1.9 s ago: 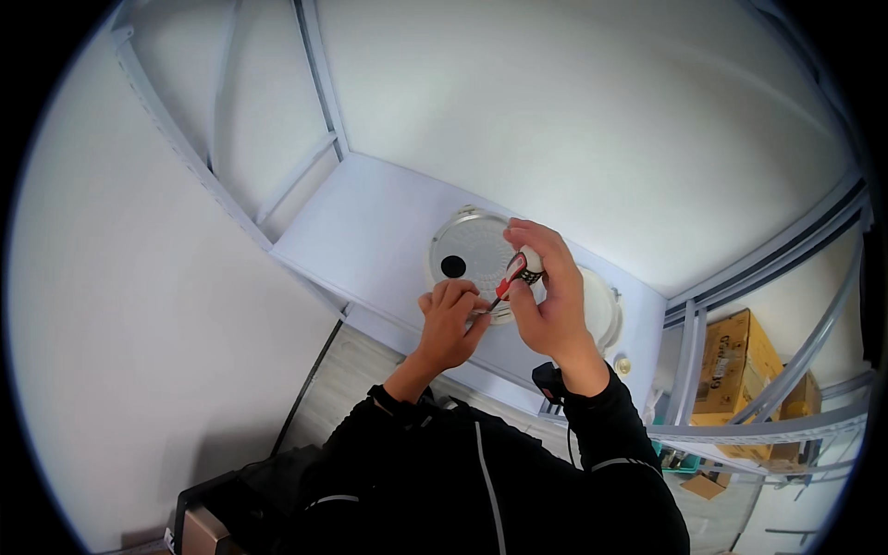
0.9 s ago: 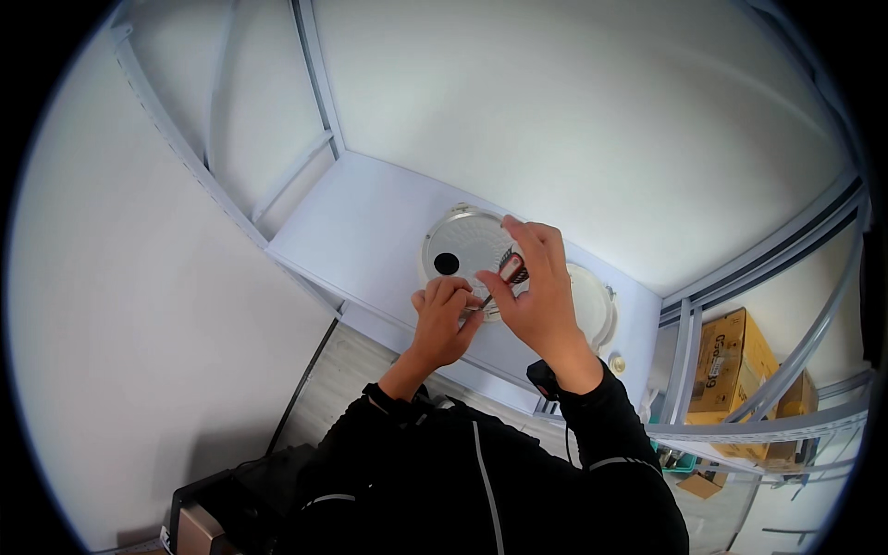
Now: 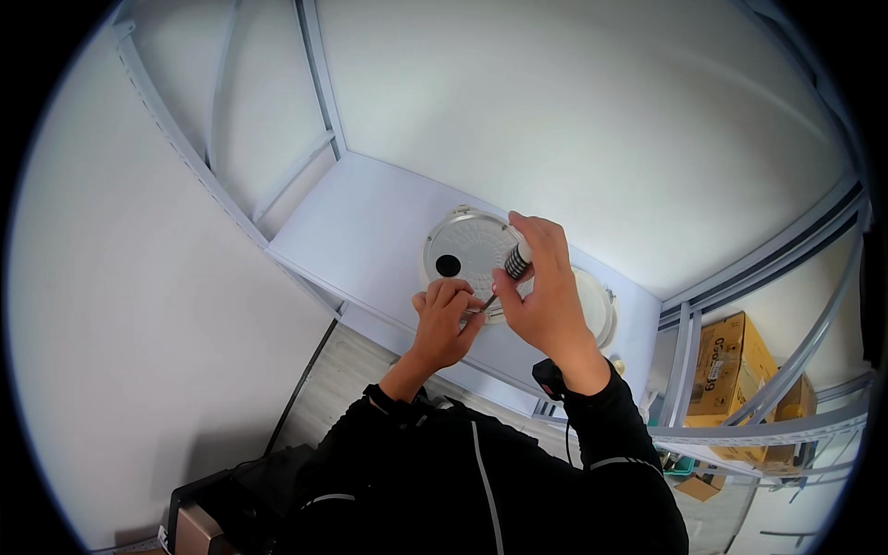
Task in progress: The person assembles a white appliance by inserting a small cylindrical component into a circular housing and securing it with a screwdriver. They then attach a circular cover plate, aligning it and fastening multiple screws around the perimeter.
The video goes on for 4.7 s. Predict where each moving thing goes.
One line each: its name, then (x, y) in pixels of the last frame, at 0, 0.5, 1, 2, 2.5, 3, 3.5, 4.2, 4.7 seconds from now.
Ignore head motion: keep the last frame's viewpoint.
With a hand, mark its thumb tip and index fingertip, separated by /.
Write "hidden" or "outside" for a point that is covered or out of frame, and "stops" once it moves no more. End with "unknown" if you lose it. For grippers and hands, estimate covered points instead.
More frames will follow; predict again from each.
stars-and-stripes screwdriver: (513, 268) (510, 269) (503, 273) (509, 277) (544, 273) (579, 281) (587, 287) (583, 298) (570, 295)
round lid with metal cover plate: (472, 261) (472, 261) (472, 261) (472, 261) (472, 261) (481, 266) (481, 270) (487, 269) (488, 268)
left hand: (478, 319)/(479, 308) (479, 319)/(479, 307) (479, 319)/(477, 308) (481, 318)/(479, 306) (479, 307)/(479, 299) (452, 307)/(447, 283) (463, 316)/(449, 305) (501, 321)/(489, 310) (474, 323)/(478, 313)
right hand: (503, 276)/(509, 223) (496, 280)/(515, 217) (485, 286)/(499, 223) (504, 284)/(515, 228) (537, 275)/(573, 224) (572, 283)/(622, 243) (583, 292)/(639, 256) (575, 301)/(632, 270) (560, 298)/(609, 267)

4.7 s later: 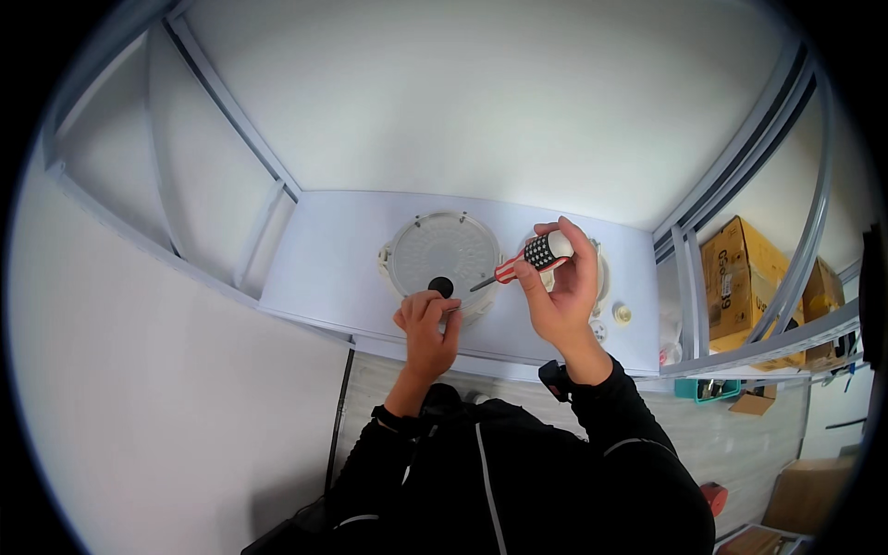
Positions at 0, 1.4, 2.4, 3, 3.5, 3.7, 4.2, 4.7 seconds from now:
stars-and-stripes screwdriver: (524, 261) (481, 281) (461, 272) (467, 271) (467, 277) (461, 281) (462, 279) (467, 289)
right hand: (517, 267)/(555, 218) (475, 292)/(482, 245) (454, 291)/(449, 238) (463, 285)/(459, 236) (464, 289)/(458, 245) (468, 283)/(456, 244) (464, 290)/(451, 250) (468, 300)/(457, 262)

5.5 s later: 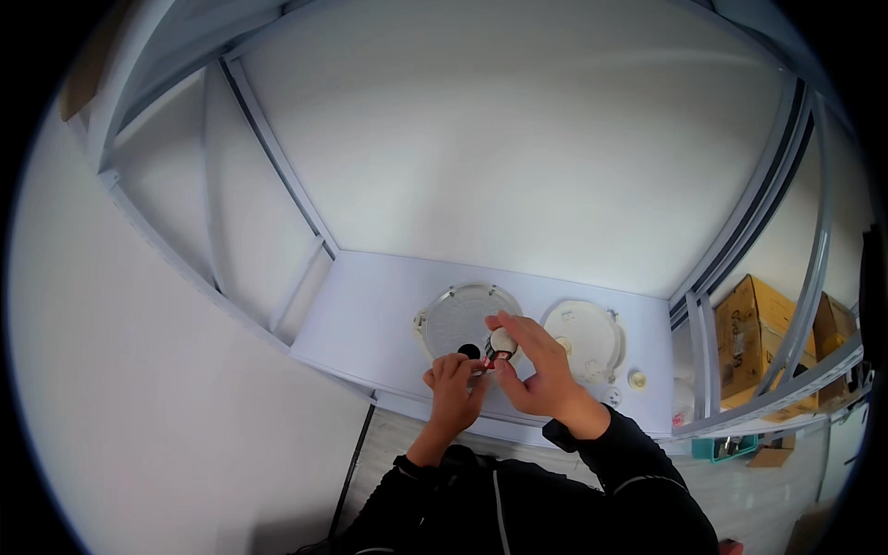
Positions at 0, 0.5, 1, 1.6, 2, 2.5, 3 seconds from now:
stars-and-stripes screwdriver: (497, 352) (493, 352) (492, 343) (489, 338) (492, 342) (508, 327) (541, 317)
right hand: (485, 368)/(487, 327) (494, 361)/(492, 316) (487, 355)/(485, 307) (490, 349)/(488, 304) (496, 352)/(487, 305) (512, 338)/(519, 291) (542, 326)/(562, 283)

